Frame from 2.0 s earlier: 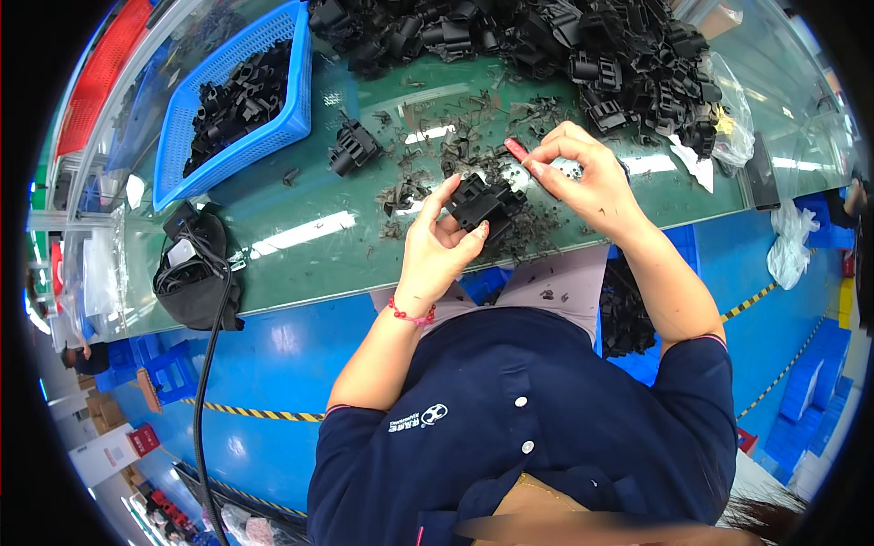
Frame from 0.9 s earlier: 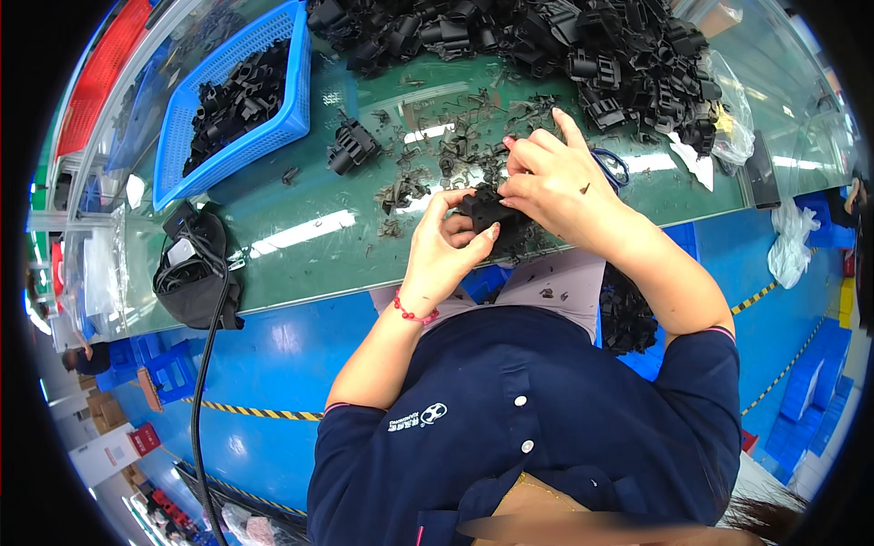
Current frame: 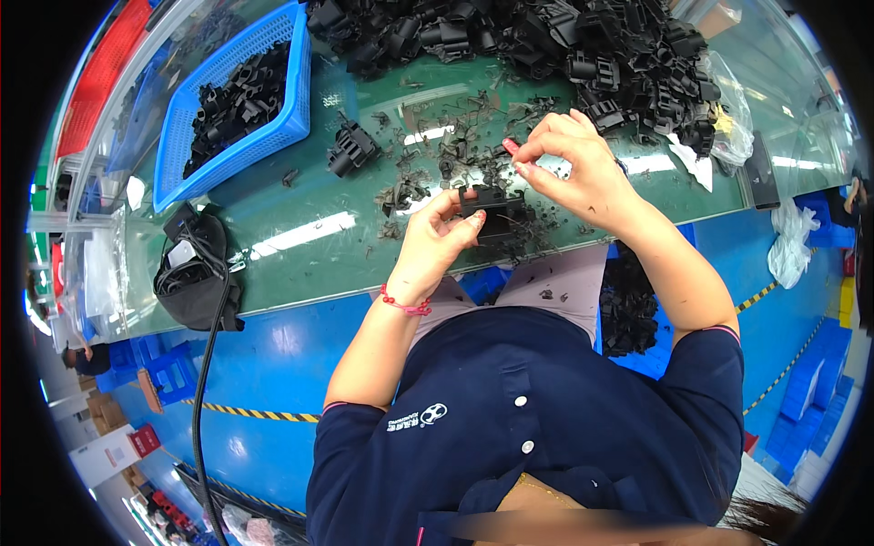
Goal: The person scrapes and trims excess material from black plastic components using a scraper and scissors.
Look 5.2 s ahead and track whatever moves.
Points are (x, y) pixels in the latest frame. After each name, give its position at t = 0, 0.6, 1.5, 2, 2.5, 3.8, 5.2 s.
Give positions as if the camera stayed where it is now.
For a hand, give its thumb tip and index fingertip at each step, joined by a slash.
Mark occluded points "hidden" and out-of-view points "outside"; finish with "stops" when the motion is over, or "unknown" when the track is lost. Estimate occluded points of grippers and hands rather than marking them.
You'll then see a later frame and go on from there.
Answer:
red-handled scraper: (513, 149) (513, 149) (513, 149) (513, 149) (513, 149) (513, 149) (531, 162)
left hand: (480, 215)/(477, 196) (488, 223)/(481, 194) (480, 222)/(473, 196) (490, 228)/(471, 183) (495, 235)/(478, 189) (500, 241)/(484, 194) (364, 166)/(338, 138)
right hand: (526, 171)/(529, 166) (514, 181)/(539, 180) (529, 180)/(536, 174) (524, 191)/(521, 181) (502, 206)/(494, 155) (510, 212)/(494, 161) (541, 178)/(552, 170)

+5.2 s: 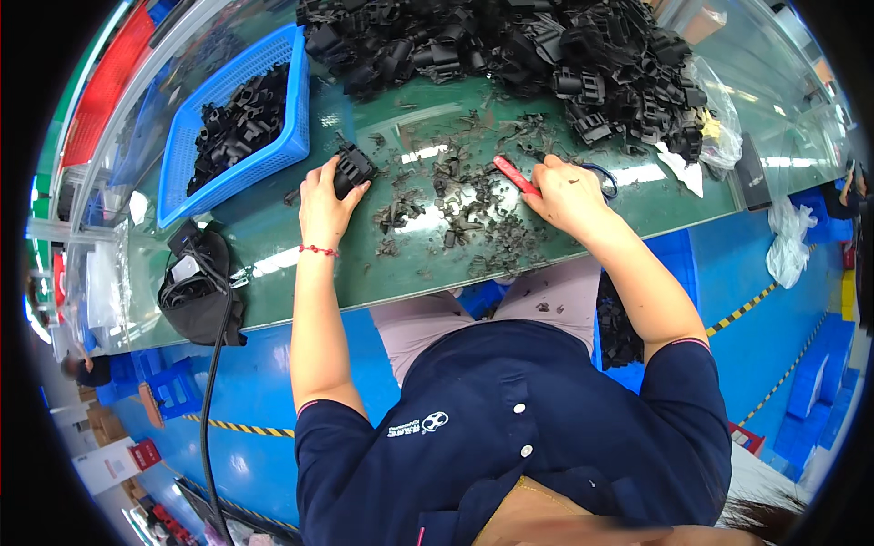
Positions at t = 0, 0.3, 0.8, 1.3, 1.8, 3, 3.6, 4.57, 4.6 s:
black plastic component: (352, 168) (354, 168) (455, 211) (479, 247) (485, 258) (449, 230) (458, 233) (451, 213) (451, 213)
red-handled scraper: (520, 179) (525, 183) (571, 148) (561, 191) (560, 209) (560, 176) (535, 237) (538, 202) (537, 202)
left hand: (363, 186)/(337, 159) (351, 193)/(341, 164) (446, 239)/(422, 176) (490, 277)/(471, 214) (445, 247)/(488, 231) (410, 233)/(436, 205) (430, 238)/(447, 214) (440, 222)/(441, 204) (440, 222)/(441, 205)
right hand: (532, 194)/(544, 185) (544, 194)/(549, 180) (557, 150)/(551, 146) (547, 199)/(531, 196) (518, 228)/(506, 214) (520, 192)/(510, 179) (510, 216)/(495, 209) (496, 231)/(487, 223) (496, 232)/(486, 224)

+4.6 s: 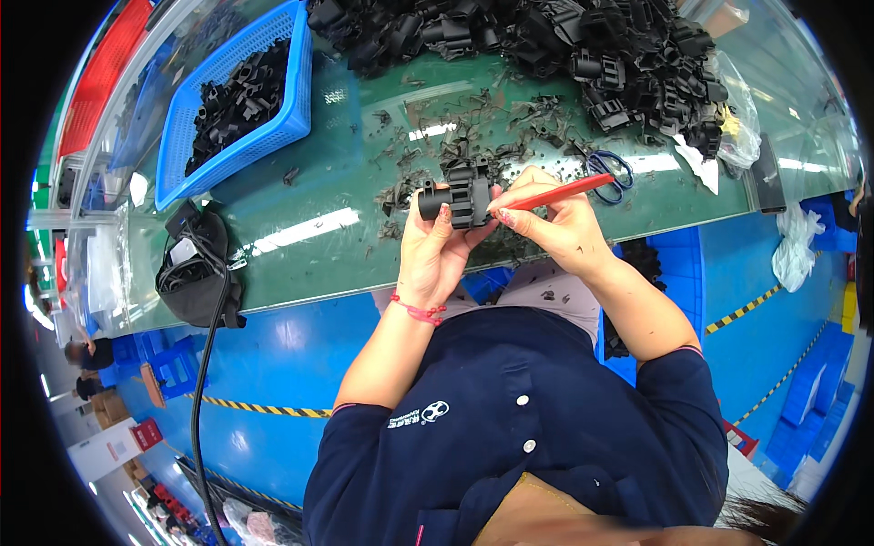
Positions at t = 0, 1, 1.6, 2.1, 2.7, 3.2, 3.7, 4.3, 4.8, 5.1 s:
black plastic component: (457, 197) (454, 184) (499, 202) (500, 201) (474, 217) (492, 218) (491, 221) (475, 225) (486, 225) (503, 230)
red-handled scraper: (554, 194) (573, 190) (560, 175) (559, 182) (621, 184) (567, 183) (556, 216) (761, 113) (563, 186) (568, 211)
left hand: (445, 207)/(447, 188) (456, 203)/(430, 182) (499, 228)/(437, 154) (471, 211)/(428, 167) (484, 245)/(449, 198) (492, 232)/(475, 205) (502, 241)/(478, 213) (481, 252)/(431, 181) (497, 255)/(449, 176) (502, 260)/(459, 179)
right hand: (505, 220)/(495, 210) (526, 204)/(516, 193) (548, 188)/(521, 180) (541, 190)/(520, 184) (593, 179)/(582, 170) (521, 198)/(512, 191) (517, 215)/(510, 197) (731, 72)/(723, 58) (508, 216)/(495, 207) (526, 190)/(519, 181)

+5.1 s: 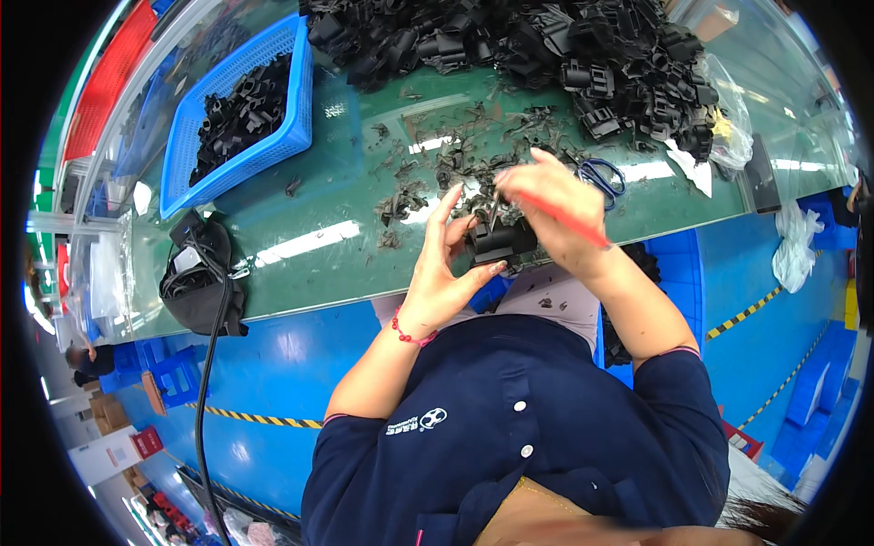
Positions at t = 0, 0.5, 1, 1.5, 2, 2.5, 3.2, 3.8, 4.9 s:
black plastic component: (497, 238) (473, 225) (477, 217) (486, 228) (489, 240) (481, 236) (490, 234) (499, 234) (492, 233)
red-handled scraper: (557, 216) (571, 150) (577, 190) (587, 196) (580, 207) (625, 167) (584, 183) (571, 220) (559, 195)
left hand: (496, 267)/(453, 189) (478, 249)/(428, 175) (425, 213)/(470, 195) (487, 247)/(474, 197) (495, 259)/(482, 205) (501, 263)/(481, 218) (474, 238)/(468, 217) (486, 238)/(473, 223) (478, 236)/(465, 222)
right hand: (517, 197)/(509, 188) (538, 149)/(534, 137) (524, 207)/(511, 199) (536, 216)/(523, 209) (528, 235)/(518, 227) (588, 160)/(568, 153) (528, 198)/(521, 182) (514, 219)/(508, 211) (508, 216)/(500, 205)

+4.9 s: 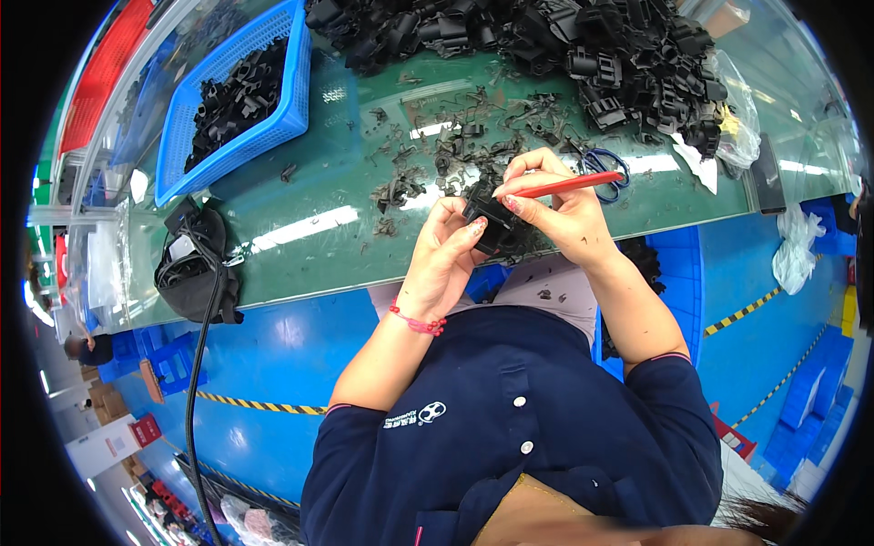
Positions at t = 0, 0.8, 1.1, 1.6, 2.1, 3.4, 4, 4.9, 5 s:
black plastic component: (492, 222) (494, 222) (488, 215) (498, 234) (504, 246) (485, 215) (475, 209) (484, 219) (478, 214)
red-handled scraper: (563, 186) (665, 125) (574, 172) (560, 184) (560, 185) (558, 181) (593, 147) (587, 155) (598, 148)
left hand: (477, 225)/(465, 210) (487, 237)/(468, 222) (481, 225)/(460, 212) (480, 224)/(473, 215) (482, 229)/(495, 217) (493, 228)/(471, 187) (465, 219)/(452, 189) (472, 224)/(465, 200) (468, 222)/(459, 196)
right hand: (509, 206)/(502, 194) (626, 100)/(617, 88) (519, 189)/(509, 176) (511, 206)/(501, 200) (511, 211)/(506, 207) (510, 199)/(502, 191) (538, 158)/(532, 149) (540, 146)/(535, 138) (547, 142)/(541, 133)

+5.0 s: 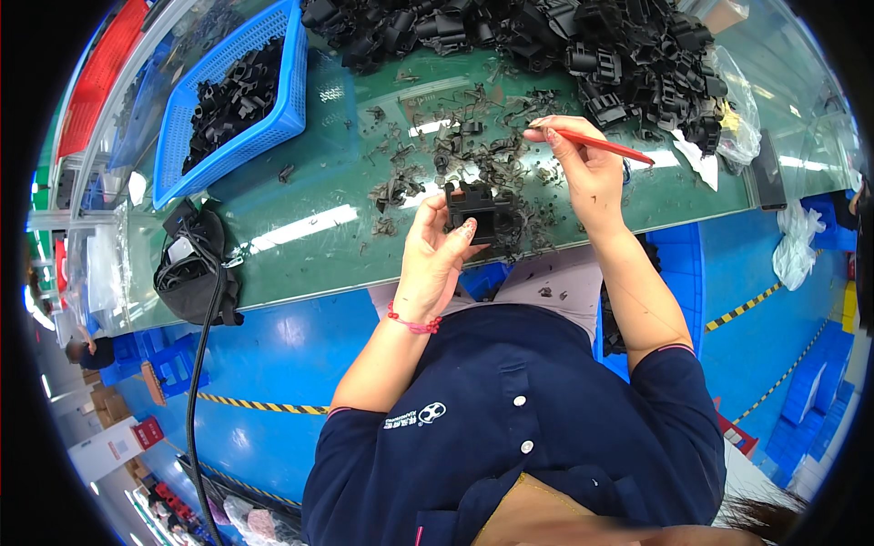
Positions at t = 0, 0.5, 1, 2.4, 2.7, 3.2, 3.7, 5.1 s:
red-handled scraper: (598, 145) (559, 158) (575, 150) (547, 193) (631, 115) (571, 166) (549, 178) (567, 174)
left hand: (467, 221)/(458, 194) (474, 222)/(452, 188) (482, 231)/(453, 187) (476, 226)/(452, 195) (463, 222)/(446, 190) (424, 202)/(482, 186) (431, 207)/(482, 197) (490, 224)/(462, 183)
right hand: (547, 139)/(541, 130) (511, 191)/(504, 186) (521, 165)/(514, 161) (499, 198)/(496, 192) (612, 109)/(591, 101) (514, 182)/(503, 168) (495, 200)/(481, 190) (518, 196)/(510, 188)

